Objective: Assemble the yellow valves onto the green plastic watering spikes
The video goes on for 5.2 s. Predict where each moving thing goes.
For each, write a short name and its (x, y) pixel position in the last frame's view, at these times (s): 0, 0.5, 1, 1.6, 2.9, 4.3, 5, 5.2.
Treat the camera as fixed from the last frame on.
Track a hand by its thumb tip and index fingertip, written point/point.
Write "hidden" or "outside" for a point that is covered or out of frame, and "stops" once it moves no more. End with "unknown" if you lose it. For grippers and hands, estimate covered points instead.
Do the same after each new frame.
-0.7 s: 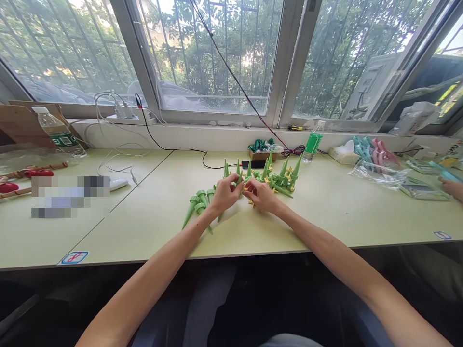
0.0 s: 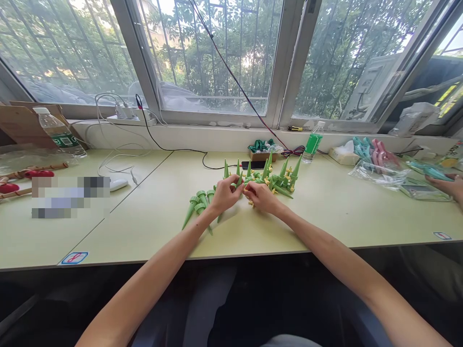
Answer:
green plastic watering spike: (235, 186) (236, 186) (236, 186) (236, 186) (236, 187) (235, 177) stops
left hand: (245, 186)/(243, 186) (247, 188)/(245, 185) (245, 187)/(243, 186) (244, 187)/(243, 186) (243, 186)/(244, 186) (238, 172)/(237, 175) (235, 175)/(234, 176) (235, 175)/(233, 177)
right hand: (244, 191)/(249, 195) (243, 192)/(248, 196) (241, 194)/(247, 196) (242, 195)/(250, 199) (243, 192)/(252, 199) (237, 198)/(238, 202) stops

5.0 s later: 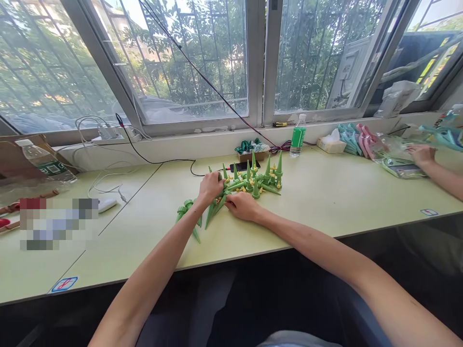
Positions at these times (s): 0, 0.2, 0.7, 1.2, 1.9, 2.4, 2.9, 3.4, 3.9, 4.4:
left hand: (223, 180)/(222, 181) (223, 180)/(221, 182) (224, 189)/(229, 187) (225, 192)/(230, 191) (226, 191)/(228, 191) (219, 194)/(215, 198) (219, 201)/(218, 200) (217, 190)/(217, 190) (216, 191)/(215, 191) (220, 187)/(219, 188)
right hand: (226, 203)/(229, 207) (227, 203)/(230, 207) (228, 204)/(230, 207) (229, 204)/(230, 207) (228, 204)/(230, 207) (230, 203)/(228, 201) (231, 204)/(226, 200) (234, 193)/(230, 182) (232, 196)/(227, 185) (225, 196)/(223, 190)

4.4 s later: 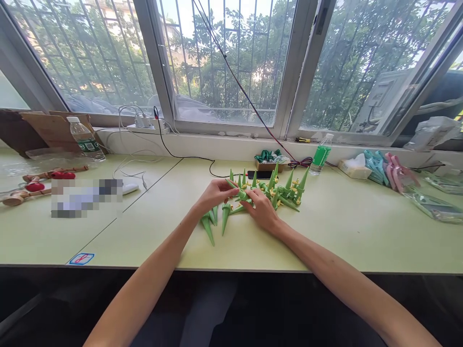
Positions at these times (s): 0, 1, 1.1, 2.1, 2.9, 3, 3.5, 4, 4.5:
left hand: (242, 190)/(239, 192) (240, 189)/(229, 194) (240, 189)/(230, 194) (241, 190)/(231, 196) (242, 187)/(241, 191) (242, 187)/(241, 191) (243, 187)/(241, 192) (244, 187)/(241, 193) (246, 190)/(242, 196)
right hand: (243, 201)/(241, 194) (246, 205)/(245, 205) (246, 205)/(245, 205) (247, 203)/(245, 206) (250, 194)/(245, 189) (250, 195)/(244, 188) (248, 195)/(249, 196) (247, 197)/(250, 200) (247, 196)/(253, 205)

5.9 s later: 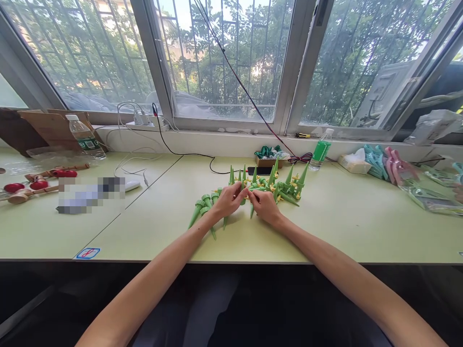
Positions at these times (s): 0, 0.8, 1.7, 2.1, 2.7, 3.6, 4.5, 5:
right hand: (248, 192)/(254, 204) (245, 200)/(242, 194) (245, 197)/(245, 200) (247, 195)/(248, 203) (243, 197)/(244, 193) (245, 197)/(245, 194) (245, 197)/(247, 200) (248, 194)/(252, 202)

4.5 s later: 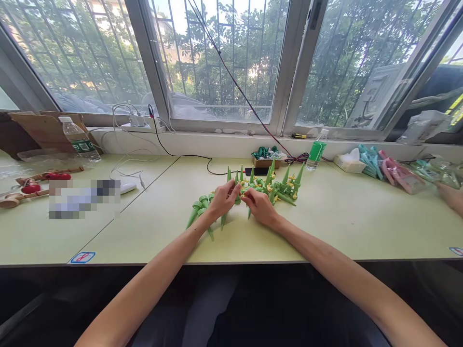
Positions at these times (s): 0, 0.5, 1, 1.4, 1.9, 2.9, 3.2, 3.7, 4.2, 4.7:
green plastic watering spike: (239, 193) (239, 192) (242, 188) (240, 190) (244, 186) (244, 189) (243, 188) (244, 191) (246, 185) (246, 184)
left hand: (241, 185)/(237, 194) (245, 190)/(238, 197) (238, 181)/(238, 189) (241, 182)/(238, 193) (246, 189)/(242, 185) (242, 181)/(243, 185) (241, 180)/(244, 187) (244, 184)/(245, 182) (249, 195)/(244, 181) (249, 197)/(245, 182)
right hand: (242, 197)/(245, 200) (245, 194)/(249, 203) (250, 189)/(251, 199) (249, 189)/(249, 197) (252, 188)/(252, 195) stops

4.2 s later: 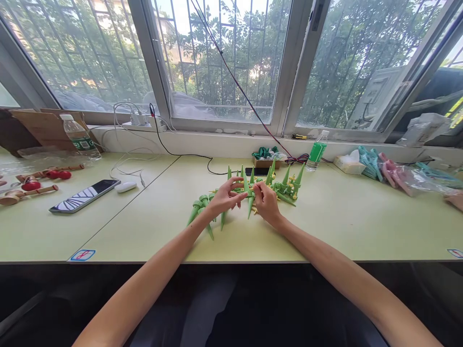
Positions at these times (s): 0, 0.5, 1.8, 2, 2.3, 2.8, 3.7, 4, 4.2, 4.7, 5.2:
left hand: (249, 195)/(245, 181) (249, 197)/(245, 182) (246, 186)/(243, 183) (242, 181)/(242, 187) (244, 182)/(241, 192) (248, 187)/(245, 188) (247, 195)/(247, 184) (248, 193)/(247, 184) (249, 190)/(244, 183) (242, 180)/(243, 188) (249, 192)/(246, 184)

